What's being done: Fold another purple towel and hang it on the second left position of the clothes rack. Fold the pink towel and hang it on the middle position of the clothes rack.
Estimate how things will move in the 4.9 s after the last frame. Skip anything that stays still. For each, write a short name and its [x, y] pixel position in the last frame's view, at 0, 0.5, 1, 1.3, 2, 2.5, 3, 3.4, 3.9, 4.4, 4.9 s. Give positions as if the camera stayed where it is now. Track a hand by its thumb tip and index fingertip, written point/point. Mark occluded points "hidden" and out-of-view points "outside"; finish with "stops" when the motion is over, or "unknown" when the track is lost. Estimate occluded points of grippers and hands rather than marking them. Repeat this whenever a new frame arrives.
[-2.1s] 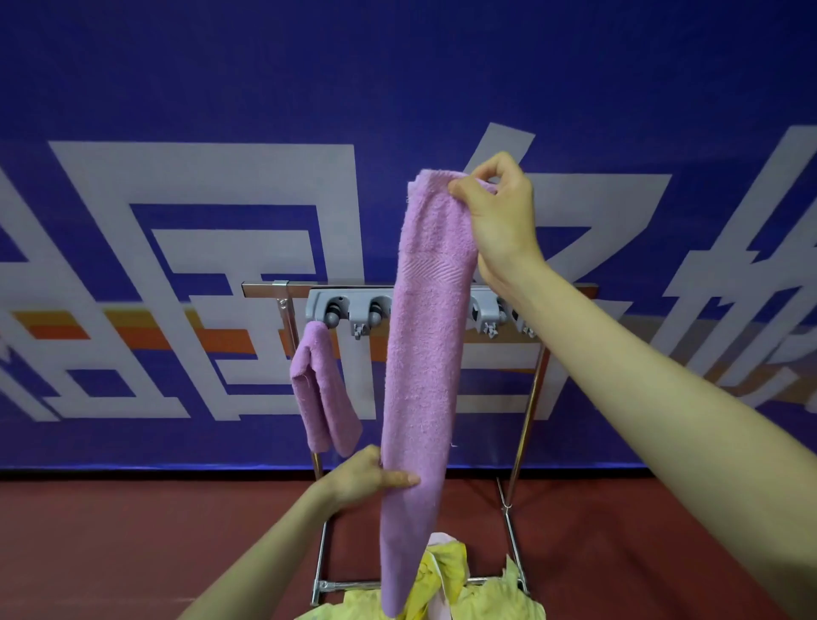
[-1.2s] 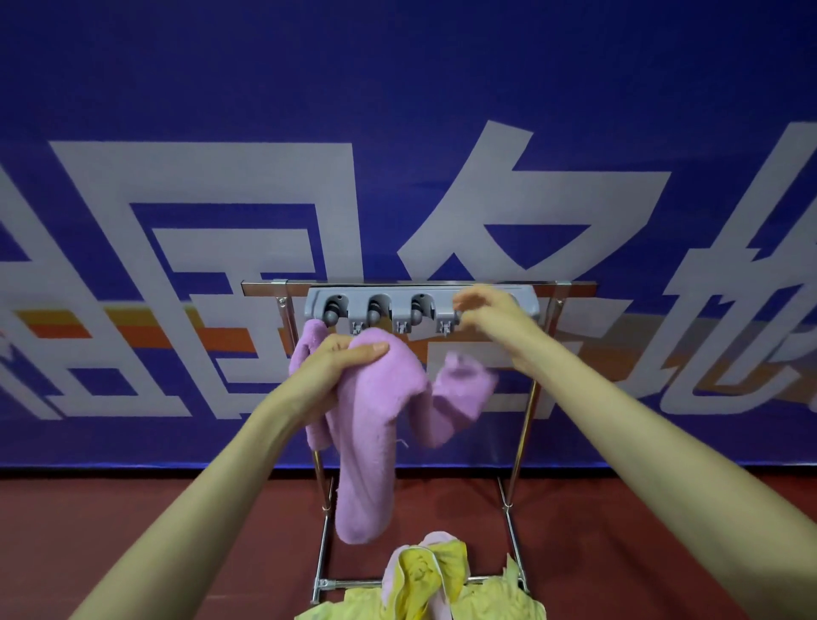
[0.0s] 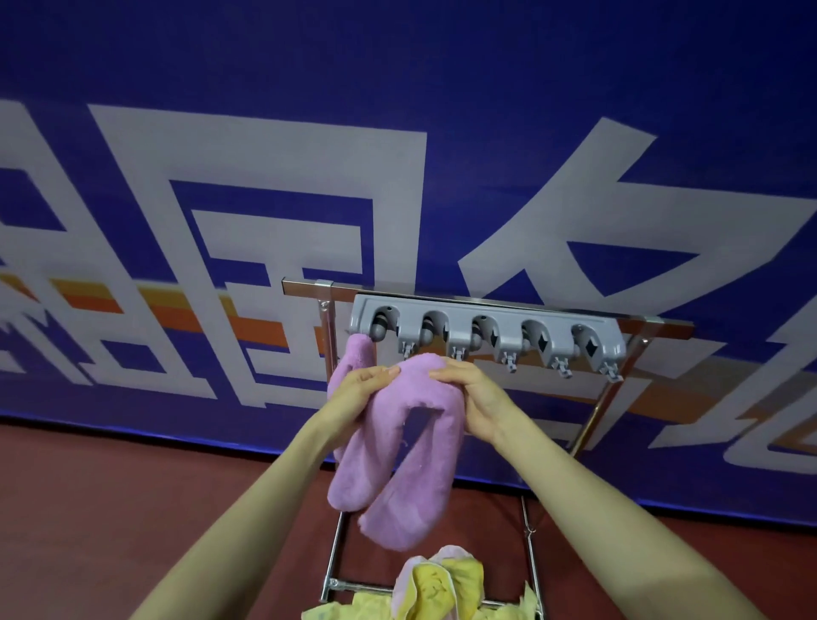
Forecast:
purple towel: [411, 428] [415, 425] [412, 419] [414, 413] [415, 403] [408, 413] [387, 366] stops
right hand: [425, 378]/[405, 369] [421, 355]/[422, 352] [422, 374]/[418, 374] [409, 417]/[402, 379] [424, 408]/[417, 395] [403, 446]/[393, 425] [523, 494]/[501, 489] [564, 529]/[541, 527] [496, 597]/[486, 588] outside outside

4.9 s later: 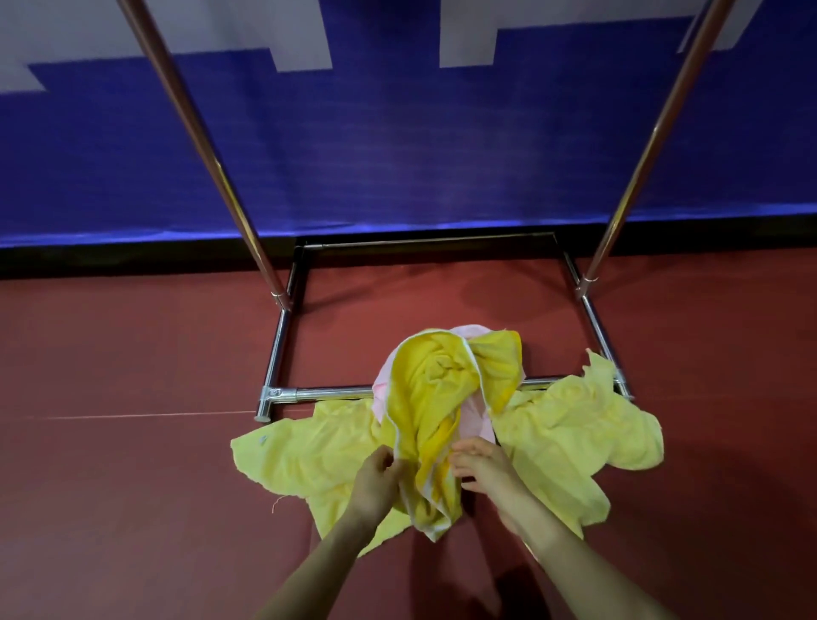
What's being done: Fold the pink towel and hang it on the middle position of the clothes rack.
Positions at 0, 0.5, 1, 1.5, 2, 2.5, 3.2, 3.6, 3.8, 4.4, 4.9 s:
light pink towel: [387, 380] [387, 380] [418, 364] [412, 384] [417, 405] [438, 373] hidden hidden hidden hidden hidden
yellow towel with white trim: [434, 415] [436, 421] [443, 408] [426, 277] hidden hidden hidden hidden hidden hidden hidden
left hand: [410, 463]/[407, 472] [392, 450]/[407, 447] [403, 384]/[399, 393] [417, 330]/[432, 337] [380, 356]/[384, 368] [354, 298]/[370, 302] unknown
right hand: [447, 458]/[448, 449] [440, 419]/[445, 420] [455, 421]/[457, 410] [430, 389]/[421, 378] [479, 368]/[474, 373] [488, 241]/[467, 222] unknown

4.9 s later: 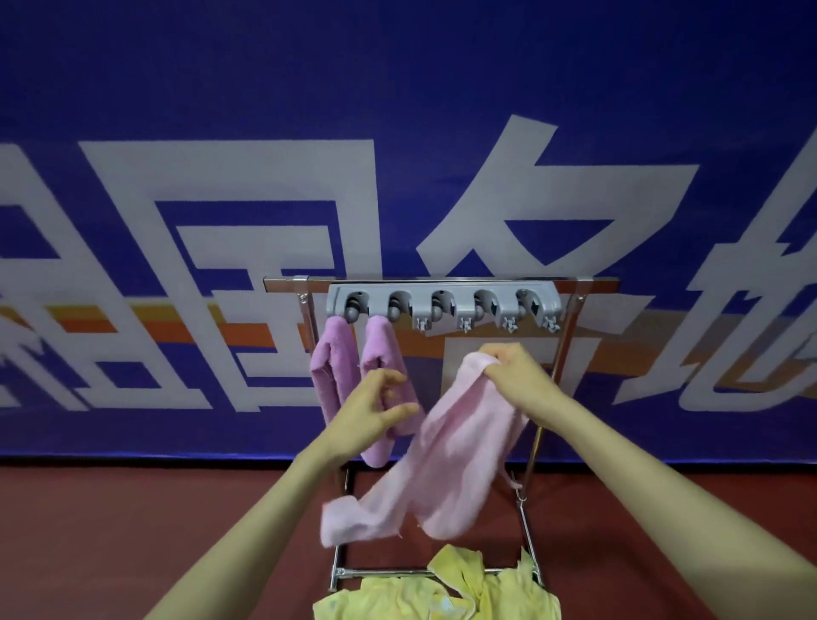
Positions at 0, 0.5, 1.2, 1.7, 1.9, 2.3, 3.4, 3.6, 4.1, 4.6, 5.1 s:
light pink towel: [449, 454] [534, 493] [447, 464] [473, 497] [483, 506] [452, 477] [461, 504] [466, 525] [426, 503] [431, 476] [456, 497]
left hand: [415, 406]/[406, 384] [502, 418]/[494, 422] [466, 414]/[448, 393] [450, 405]/[441, 400] [457, 418]/[452, 405] [415, 343]/[439, 351] [390, 392]/[406, 411] [416, 395]/[432, 420] [416, 382]/[441, 397] [412, 362]/[440, 387] [456, 397]/[468, 378]
right hand: [480, 362]/[483, 379] [489, 398]/[503, 394] [481, 376]/[496, 396] [461, 368]/[465, 386] [472, 375]/[485, 389] [488, 451]/[488, 445] [513, 431]/[482, 431] [483, 431]/[479, 434] [436, 401]/[442, 413] [425, 395]/[430, 406] [442, 377]/[443, 389]

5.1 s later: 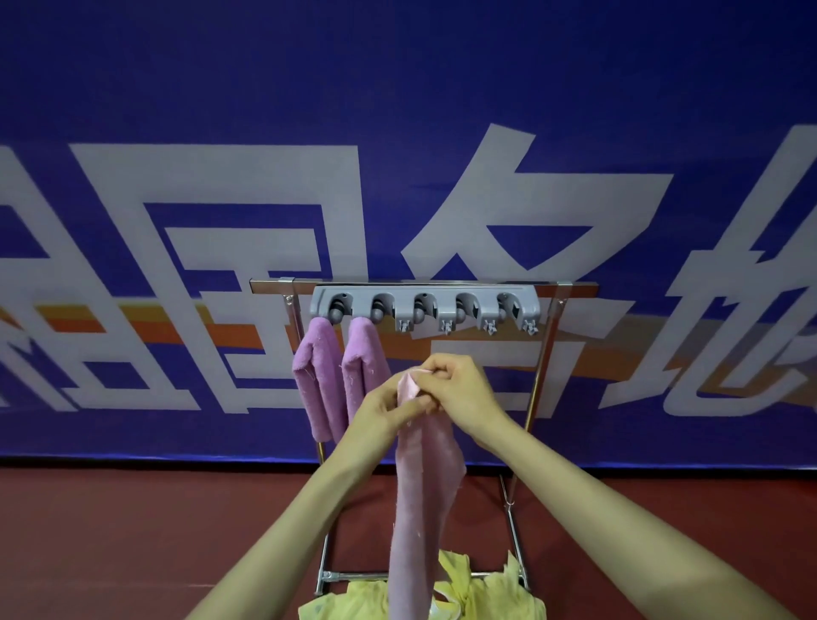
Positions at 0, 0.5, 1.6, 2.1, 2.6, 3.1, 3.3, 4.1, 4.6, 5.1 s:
light pink towel: [424, 492] [399, 477] [439, 466] [407, 478] [413, 493] [421, 480] [410, 470] [426, 377] [422, 403] [410, 424]
left hand: [427, 395]/[439, 377] [382, 369]/[382, 397] [364, 366]/[383, 371] [376, 374]/[397, 382] [377, 393]/[388, 399] [389, 384]/[394, 380] [391, 391]/[397, 378] [412, 476]/[410, 463] [397, 401]/[401, 408] [424, 354]/[440, 362]
right hand: [415, 376]/[415, 388] [423, 425]/[451, 429] [472, 416]/[426, 412] [469, 423]/[444, 428] [421, 406]/[424, 402] [408, 385]/[421, 370] [417, 374]/[411, 367] [471, 185]/[482, 191] [487, 248]/[493, 247] [430, 339]/[412, 344]

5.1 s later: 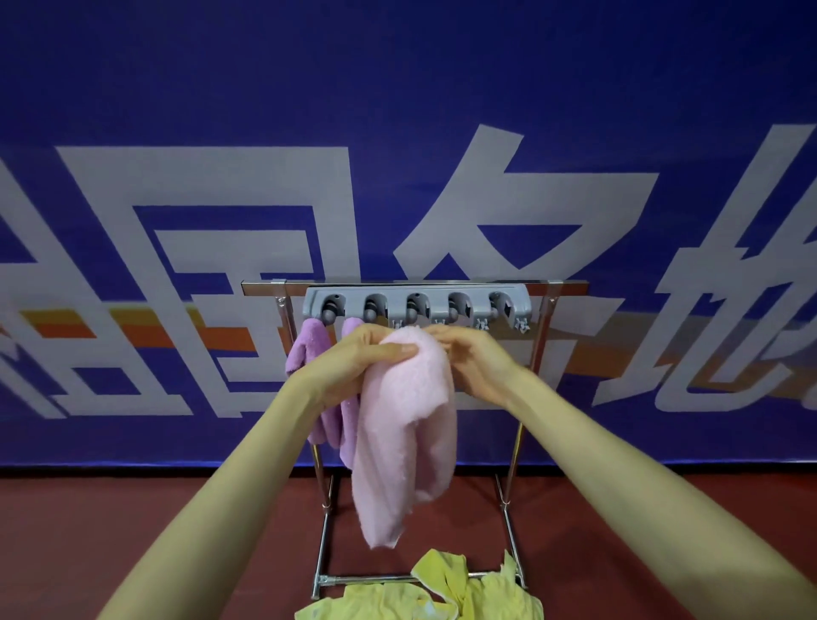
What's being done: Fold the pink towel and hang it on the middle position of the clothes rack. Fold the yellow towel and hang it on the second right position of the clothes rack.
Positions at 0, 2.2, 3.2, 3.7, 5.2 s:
light pink towel: [403, 422] [402, 372] [400, 381] stops
yellow towel with white trim: [446, 584] [446, 584] [446, 584] [446, 584] outside
left hand: [416, 351]/[432, 359] [388, 335]/[385, 339] [358, 399]/[370, 393] [371, 460]/[390, 453] [394, 608]/[400, 606]
right hand: [422, 337]/[405, 342] [410, 329]/[412, 329] [438, 391]/[426, 395] [481, 442]/[462, 445] [443, 619]/[446, 611]

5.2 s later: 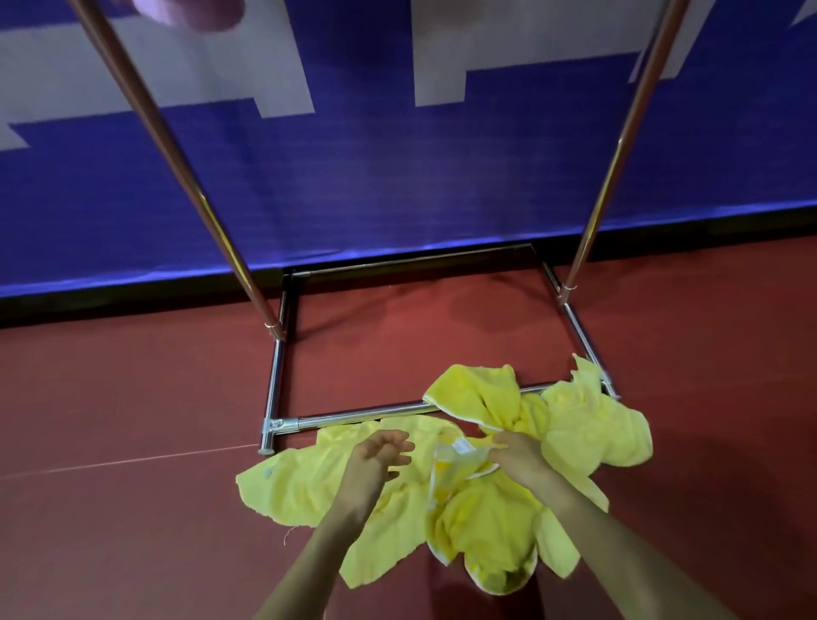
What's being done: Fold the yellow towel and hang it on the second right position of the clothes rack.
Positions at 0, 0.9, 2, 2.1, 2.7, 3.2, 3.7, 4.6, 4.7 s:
yellow towel with white trim: [483, 486] [448, 399] hidden hidden hidden hidden hidden hidden hidden
left hand: [397, 445]/[409, 441] [460, 441]/[457, 439] unknown
right hand: [488, 454]/[490, 443] [444, 306]/[431, 268] unknown

